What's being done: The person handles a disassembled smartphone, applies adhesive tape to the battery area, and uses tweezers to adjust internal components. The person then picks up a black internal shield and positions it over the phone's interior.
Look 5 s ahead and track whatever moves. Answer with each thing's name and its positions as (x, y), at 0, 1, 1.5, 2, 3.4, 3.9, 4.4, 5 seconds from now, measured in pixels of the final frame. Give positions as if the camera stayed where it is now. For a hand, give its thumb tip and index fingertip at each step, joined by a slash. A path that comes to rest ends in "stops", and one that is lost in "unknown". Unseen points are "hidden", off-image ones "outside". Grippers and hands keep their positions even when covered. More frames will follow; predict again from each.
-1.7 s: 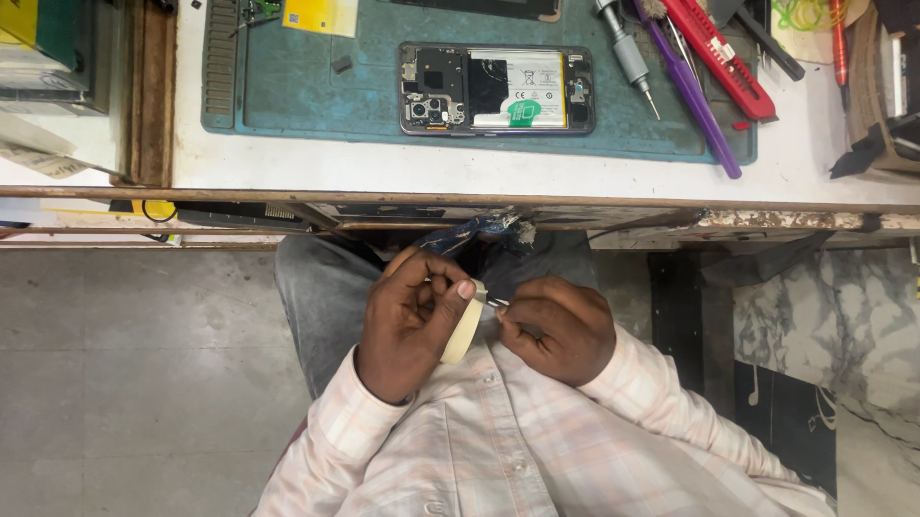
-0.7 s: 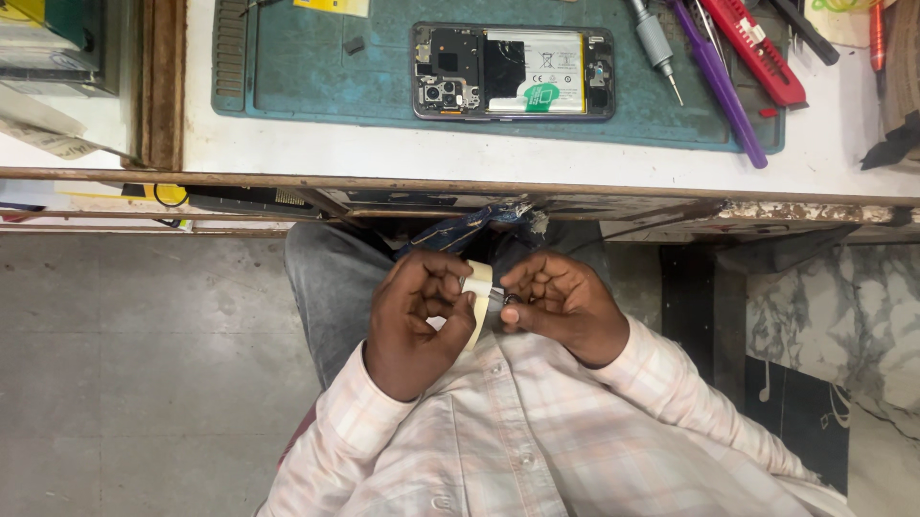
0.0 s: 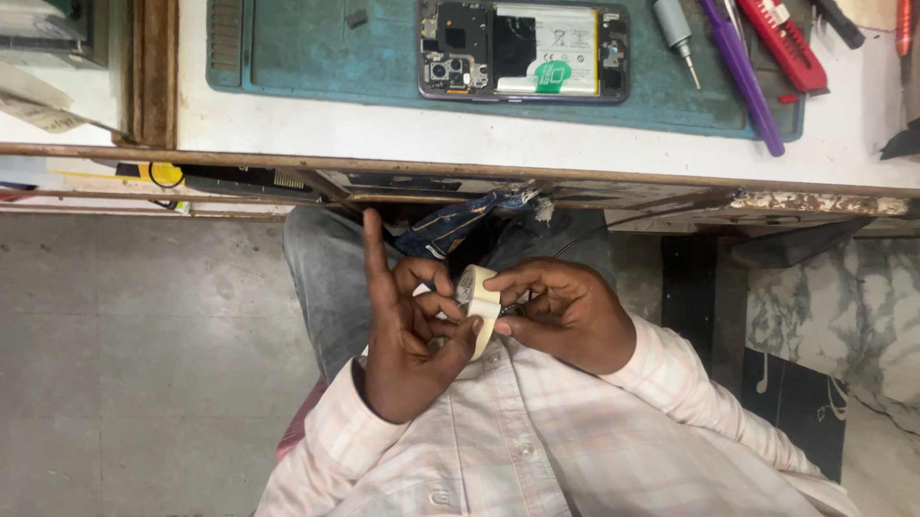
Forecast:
roll of cream masking tape: (476, 310) (463, 297) (468, 299) (477, 303) (478, 401) (493, 381) (575, 351) outside
small piece of masking tape: (484, 306) (479, 323) (483, 319) (468, 316) (509, 333) (578, 217) (577, 264) (685, 222)
small metal blade tool on a cord: (512, 306) (506, 318) (517, 291) (720, 251) hidden hidden hidden hidden
left hand: (470, 328)/(374, 226) (468, 344)/(410, 232) (468, 337)/(416, 235) (457, 326)/(429, 247) (498, 356)/(502, 272) (509, 338)/(510, 245) (556, 347)/(580, 232) (603, 265)/(614, 151)
right hand: (505, 333)/(491, 293) (510, 334)/(505, 282) (542, 307)/(546, 263) (735, 272)/(750, 257) (534, 338)/(535, 328) (563, 274)/(580, 224) (579, 368)/(611, 276) (856, 195)/outside

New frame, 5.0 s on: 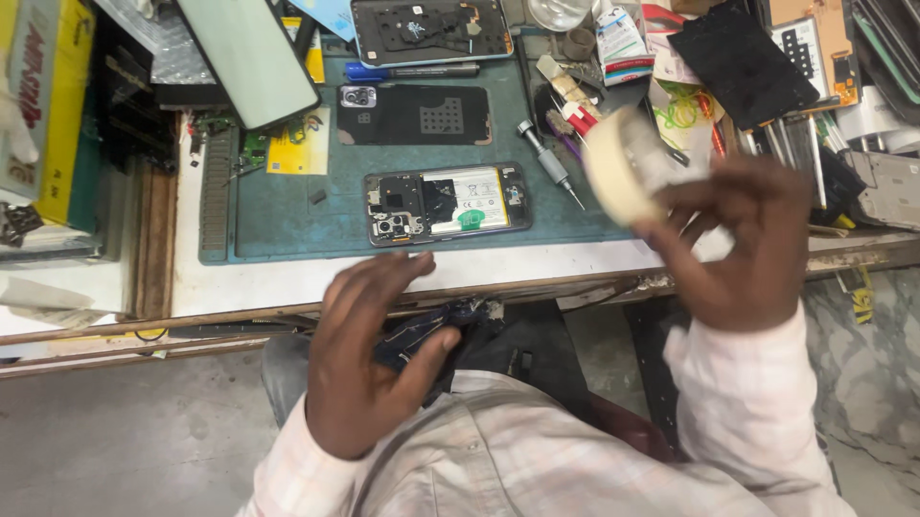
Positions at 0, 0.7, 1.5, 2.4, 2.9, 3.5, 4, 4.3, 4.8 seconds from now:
disassembled smartphone with exposed battery: (447, 204) (470, 226) (476, 252) (493, 313) (491, 313) (494, 311) (473, 312) (482, 372) (495, 381)
roll of cream masking tape: (635, 165) (579, 117) stops
small piece of masking tape: (537, 283) (617, 221) (594, 252) (484, 283) (487, 280) (487, 279) (508, 238) (513, 237) (495, 272)
left hand: (458, 335)/(422, 258) (470, 271)/(475, 167) (474, 230)/(463, 229) (469, 291)/(479, 260) (463, 290)/(475, 259) (466, 290)/(476, 257) (431, 282)/(455, 273) (434, 290)/(467, 299) (471, 291)/(480, 284)
right hand: (638, 231)/(708, 175) (611, 247)/(637, 224) (618, 255)/(610, 249) (499, 291)/(501, 282) (502, 288)/(504, 280) (501, 279)/(501, 274) (548, 277)/(521, 258) (548, 297)/(511, 259) (518, 318)/(498, 294)

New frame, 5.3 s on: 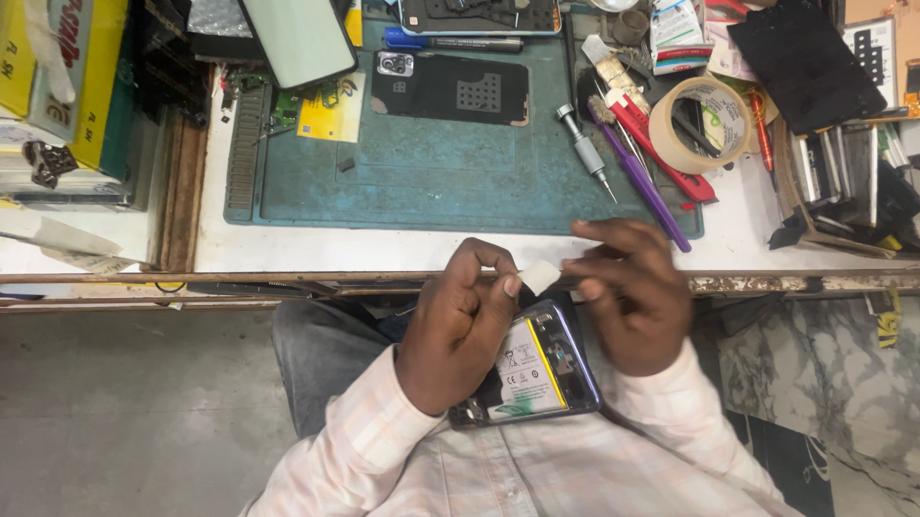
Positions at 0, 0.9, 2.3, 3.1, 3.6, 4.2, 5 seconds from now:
disassembled smartphone with exposed battery: (515, 373) (511, 328) (522, 316) (528, 322) stops
small piece of masking tape: (539, 276) (599, 269) (514, 297) (512, 285) stops
left hand: (513, 284)/(511, 280) (504, 289)/(522, 267) (491, 287)/(498, 245) (499, 287)/(513, 255) (507, 286)/(521, 265) stops
right hand: (574, 279)/(571, 262) (614, 271)/(617, 271) (530, 301)/(537, 287) (525, 293)/(533, 279) stops

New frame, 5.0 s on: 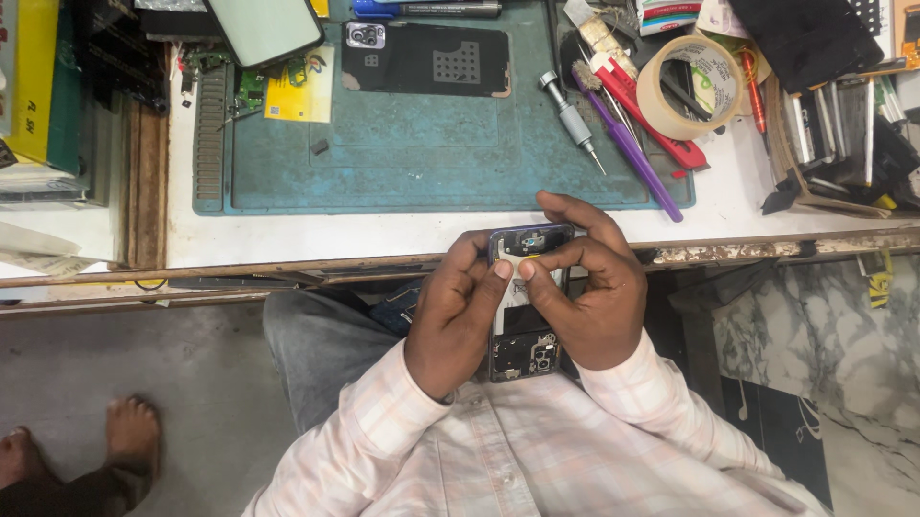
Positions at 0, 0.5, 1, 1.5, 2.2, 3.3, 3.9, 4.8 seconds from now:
left hand: (506, 265)/(518, 244) (501, 262)/(514, 244) (498, 260)/(511, 244) (491, 254)/(504, 237) (500, 258)/(504, 246) (508, 277)/(509, 249) (499, 267)/(509, 240) (510, 273)/(512, 234)
right hand: (523, 268)/(531, 260) (520, 267)/(527, 259) (518, 266)/(525, 258) (549, 254)/(549, 239) (518, 264)/(539, 209) (508, 260)/(537, 241) (522, 258)/(532, 233) (518, 248)/(526, 224)

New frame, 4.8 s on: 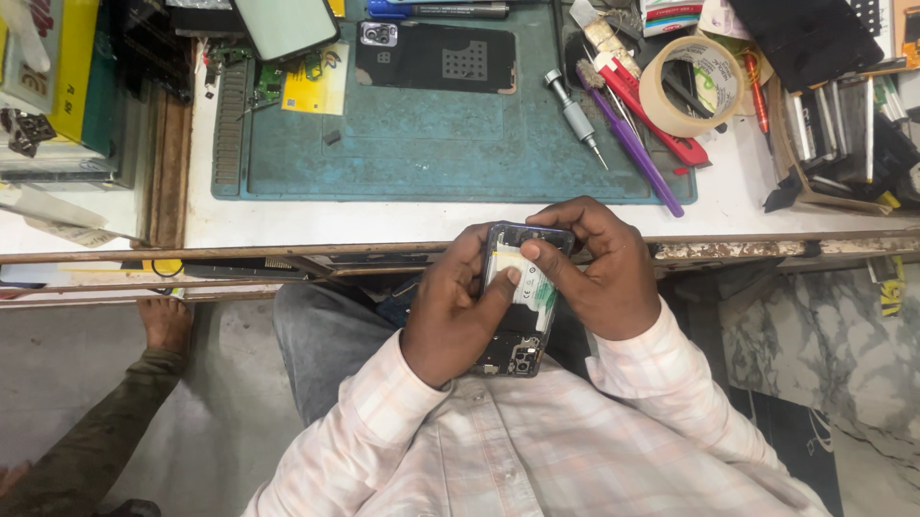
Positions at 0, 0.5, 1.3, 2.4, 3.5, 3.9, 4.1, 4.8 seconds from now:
disassembled smartphone with exposed battery: (519, 299) (502, 292) (484, 294) (478, 309) (483, 321) (485, 336) (485, 345) (502, 346)
small piece of masking tape: (507, 258) (503, 252) (483, 257) (485, 268) (486, 289) (488, 311) (484, 324) (510, 324)
small metal blade tool on a cord: hidden hidden hidden hidden (584, 253) (568, 288) (562, 280) (517, 276)
left hand: (519, 273)/(522, 234) (502, 251)/(515, 222) (474, 240)/(492, 246) (482, 275)/(492, 253) (486, 295)/(497, 284) (470, 283)/(503, 293) (467, 270)/(503, 293) (494, 274)/(491, 280)
right hand: (528, 249)/(536, 226) (604, 237)/(617, 215) (666, 268)/(677, 262) (592, 350)/(603, 358) (659, 254)/(608, 274) (619, 271)/(616, 282) (597, 272)/(608, 272) (551, 293)/(542, 278)

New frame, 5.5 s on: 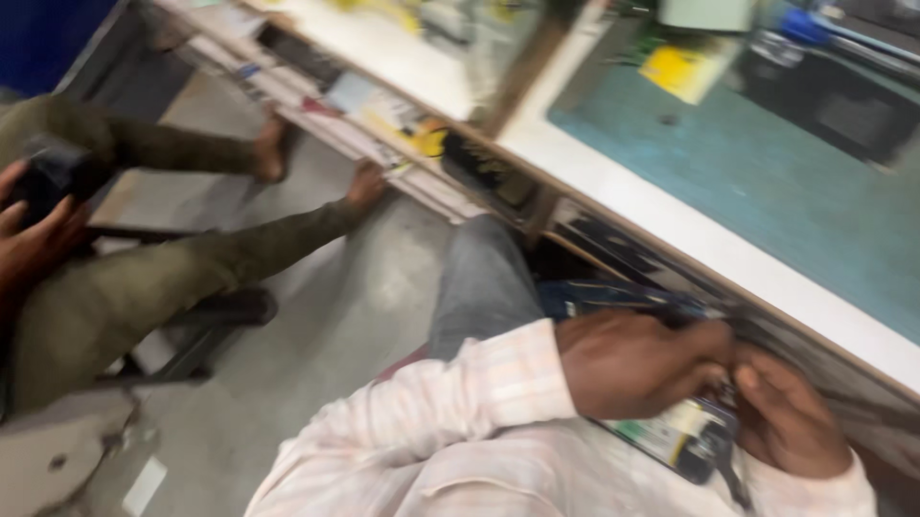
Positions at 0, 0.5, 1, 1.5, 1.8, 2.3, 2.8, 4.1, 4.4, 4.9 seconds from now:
disassembled smartphone with exposed battery: (664, 431) (649, 432) (661, 378) (735, 365) stops
small piece of masking tape: (687, 418) (672, 422) (718, 379) (771, 330) stops
small metal blade tool on a cord: hidden hidden hidden (817, 361) (799, 339) (803, 341) (803, 339) (807, 345) stops
left hand: (713, 383)/(711, 356) (707, 403)/(713, 373) (693, 378)/(705, 353) (765, 342)/(776, 322) (768, 337)/(776, 325) (771, 346)/(779, 328) (767, 344)/(772, 326) (768, 343)/(776, 326) (765, 342)/(775, 324) (763, 344)/(778, 331)
right hand: (748, 367)/(705, 359) (738, 375)/(707, 374) (867, 414)/(858, 402) (820, 371)/(859, 372) (796, 350)/(832, 352) (799, 351)/(833, 351) (804, 350)/(834, 349) (806, 356)/(833, 359) (803, 358)/(827, 359) (809, 368)/(837, 364)

